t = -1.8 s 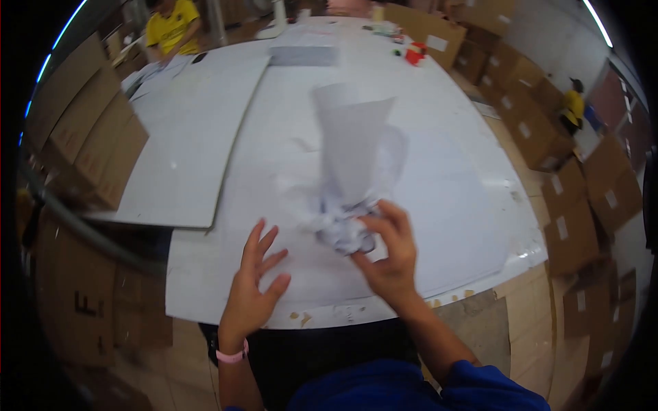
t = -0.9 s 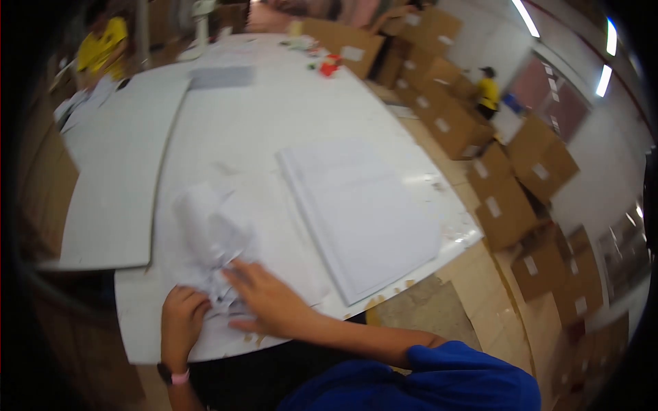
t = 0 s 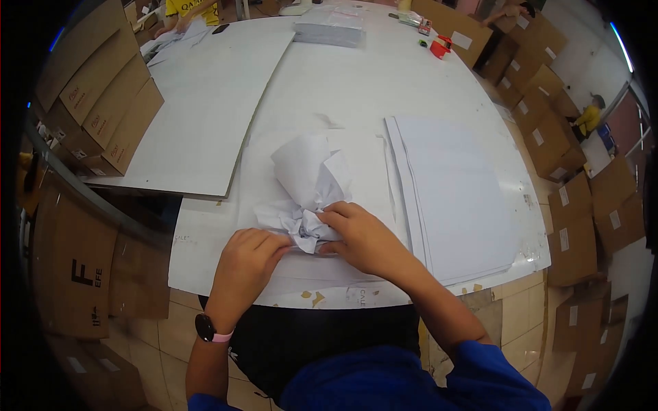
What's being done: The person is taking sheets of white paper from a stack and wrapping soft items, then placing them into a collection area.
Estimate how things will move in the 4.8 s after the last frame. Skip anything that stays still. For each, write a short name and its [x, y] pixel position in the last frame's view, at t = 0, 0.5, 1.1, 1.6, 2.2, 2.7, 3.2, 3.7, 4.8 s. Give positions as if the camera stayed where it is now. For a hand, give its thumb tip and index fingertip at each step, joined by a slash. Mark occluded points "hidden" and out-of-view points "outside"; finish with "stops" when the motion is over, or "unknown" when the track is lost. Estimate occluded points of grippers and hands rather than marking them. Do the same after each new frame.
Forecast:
crumpled white paper: [305, 195] [309, 200] [310, 206] [308, 206] [319, 178] [317, 176] [299, 175] [299, 169] hidden
thin white wrapping sheet: [314, 267] [320, 269] [321, 275] [321, 271] [330, 237] [320, 229] [315, 209] [321, 194] [314, 162]
left hand: [281, 251]/[285, 240] [289, 257]/[295, 242] [283, 277]/[285, 257] [284, 267]/[287, 236] [314, 218]/[314, 209] [309, 210]/[314, 185] [309, 215]/[306, 190] [309, 194]/[305, 177] [305, 154]/[310, 134]
right hand: [324, 249]/[321, 217] [327, 244]/[325, 220] [319, 258]/[319, 235] [321, 252]/[321, 231] [332, 226]/[326, 196] [324, 231]/[319, 210] [321, 204]/[319, 184] [315, 180]/[316, 182] [318, 167]/[318, 145]

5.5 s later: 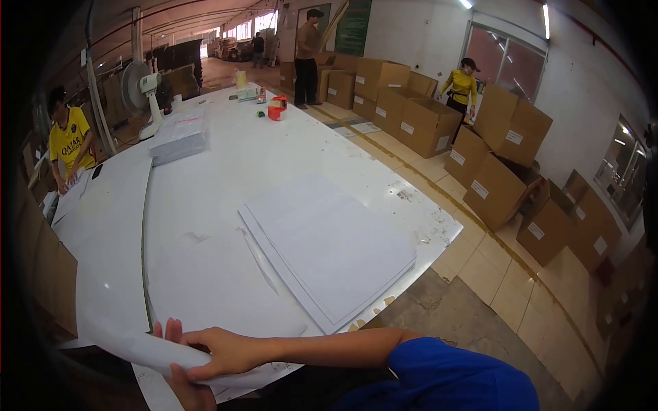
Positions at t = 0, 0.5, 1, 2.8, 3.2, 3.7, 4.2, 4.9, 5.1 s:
thin white wrapping sheet: [164, 352] [197, 358] [194, 358] [238, 357] [247, 360] [263, 389] outside [215, 379] [218, 381]
left hand: [172, 364]/[169, 329] [177, 350]/[183, 335] [178, 341]/[194, 344] [243, 386]/[257, 366] [248, 383]/[265, 368] [250, 383]/[265, 374] [216, 402]/[224, 386] [225, 388]/[193, 374] [228, 391]/[190, 381]
right hand: [191, 373]/[182, 352] [234, 356]/[231, 340] [243, 405]/outside [216, 343]/[213, 331] [226, 333]/[214, 327] [248, 375]/[220, 369] [229, 405]/[193, 390] [227, 383]/[214, 354] [237, 393]/[215, 359]

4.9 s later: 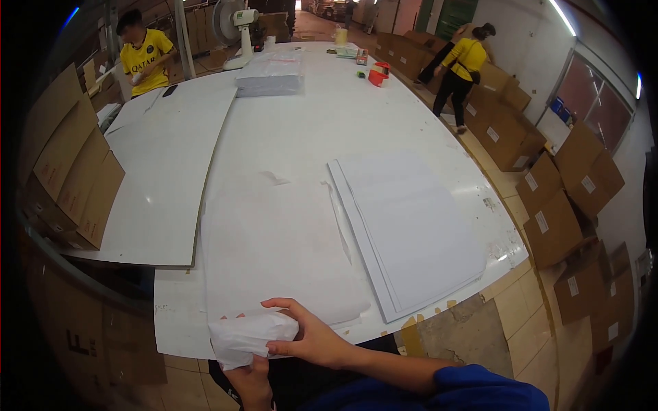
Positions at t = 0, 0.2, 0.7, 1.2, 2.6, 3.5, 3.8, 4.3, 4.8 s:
thin white wrapping sheet: [252, 337] [254, 340] [267, 364] [268, 358] [276, 382] [291, 366] [280, 364] [283, 367] [278, 360]
left hand: [261, 351]/[224, 322] [262, 354]/[217, 328] [276, 394]/[236, 340] [277, 365]/[254, 335] [254, 385]/[239, 335] [323, 397]/[281, 336] [312, 378]/[265, 325] [304, 376]/[268, 329] [305, 367]/[268, 325]
right hand: [267, 347]/[259, 310] [274, 361]/[260, 316] [291, 377]/[259, 334] [282, 364]/[262, 333] [274, 353]/[250, 363] [291, 330]/[271, 350] [282, 329]/[266, 348] [274, 327]/[265, 356] [273, 316]/[261, 345]

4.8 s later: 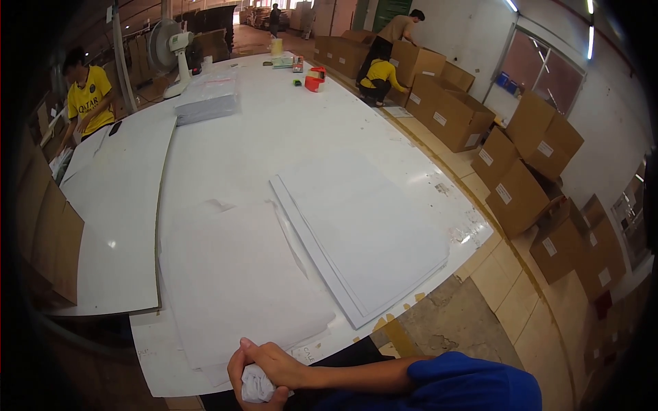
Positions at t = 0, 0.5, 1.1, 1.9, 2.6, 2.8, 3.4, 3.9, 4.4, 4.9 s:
crumpled white paper: hidden hidden [322, 242] [322, 242] [322, 242] [322, 242] [322, 242] [338, 224] [343, 219] [315, 216]
left hand: [285, 387]/[242, 352] [263, 389]/[236, 352] [267, 394]/[241, 363] [224, 402]/[202, 400] outside/[204, 410] outside/[201, 409] [191, 382]/[189, 369] [207, 349]/[201, 336] stops
right hand: [243, 342]/[241, 373] [245, 365]/[243, 378] [277, 402]/[248, 381] unknown

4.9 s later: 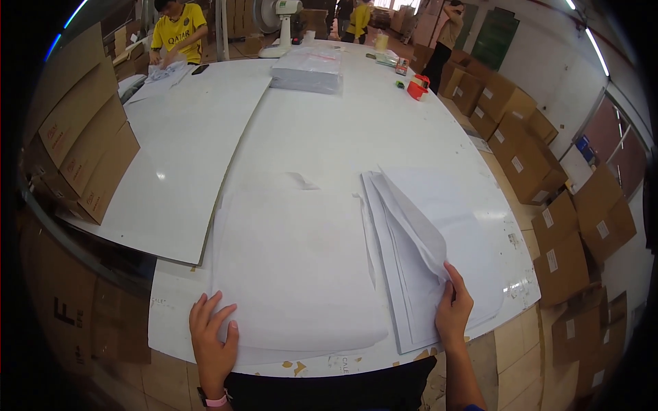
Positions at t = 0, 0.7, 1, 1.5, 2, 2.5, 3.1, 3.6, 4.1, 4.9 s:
crumpled white paper: [432, 236] [445, 249] [456, 248] [472, 363] [383, 399] outside [403, 409] outside outside [364, 407]
left hand: [231, 325]/[233, 312] [230, 324]/[232, 308] [230, 324]/[233, 312] [327, 393]/[301, 330] [310, 347]/[314, 330] [339, 375]/[341, 351] [319, 359]/[339, 352] [327, 377]/[328, 353] [322, 377]/[329, 354] [293, 364]/[296, 340]
right hand: [447, 286]/[443, 273] [431, 286]/[434, 271] [444, 284]/[446, 266] [379, 355]/[389, 327] [331, 404]/[351, 364] [363, 387]/[369, 366] [350, 402]/[359, 372] [345, 397]/[350, 381] [348, 394]/[338, 381] [319, 398]/[325, 375]

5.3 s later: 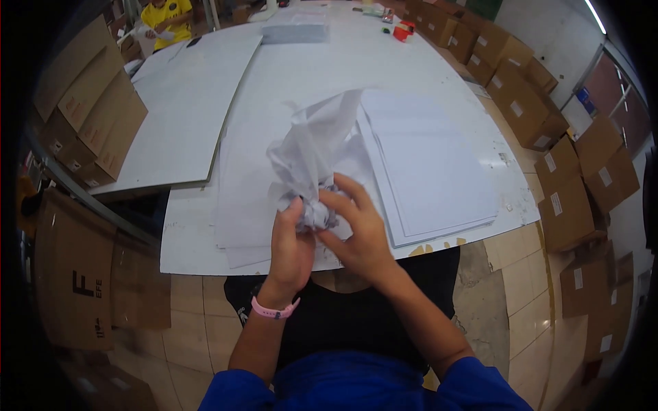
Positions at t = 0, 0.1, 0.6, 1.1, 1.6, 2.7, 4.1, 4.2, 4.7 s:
crumpled white paper: [314, 170] [315, 165] [284, 170] [276, 166] [276, 142] [283, 168] [271, 172] [265, 179] [282, 174]
thin white wrapping sheet: [249, 195] [249, 195] [278, 238] [263, 237] [280, 201] [307, 214] [299, 199] stops
left hand: [284, 199]/[307, 182] [278, 196]/[300, 179] [257, 235]/[257, 227] [257, 224]/[252, 218] [271, 201]/[268, 179] [297, 232]/[299, 197] [295, 197]/[293, 193] [292, 197]/[289, 194] [296, 197]/[297, 180]
right hand: [320, 230]/[318, 192] [321, 216]/[317, 182] [293, 214]/[279, 192] [285, 222]/[274, 188] [282, 190]/[287, 177] [295, 210]/[309, 202] [269, 175]/[289, 180] [275, 180]/[296, 183] [303, 190]/[306, 182]

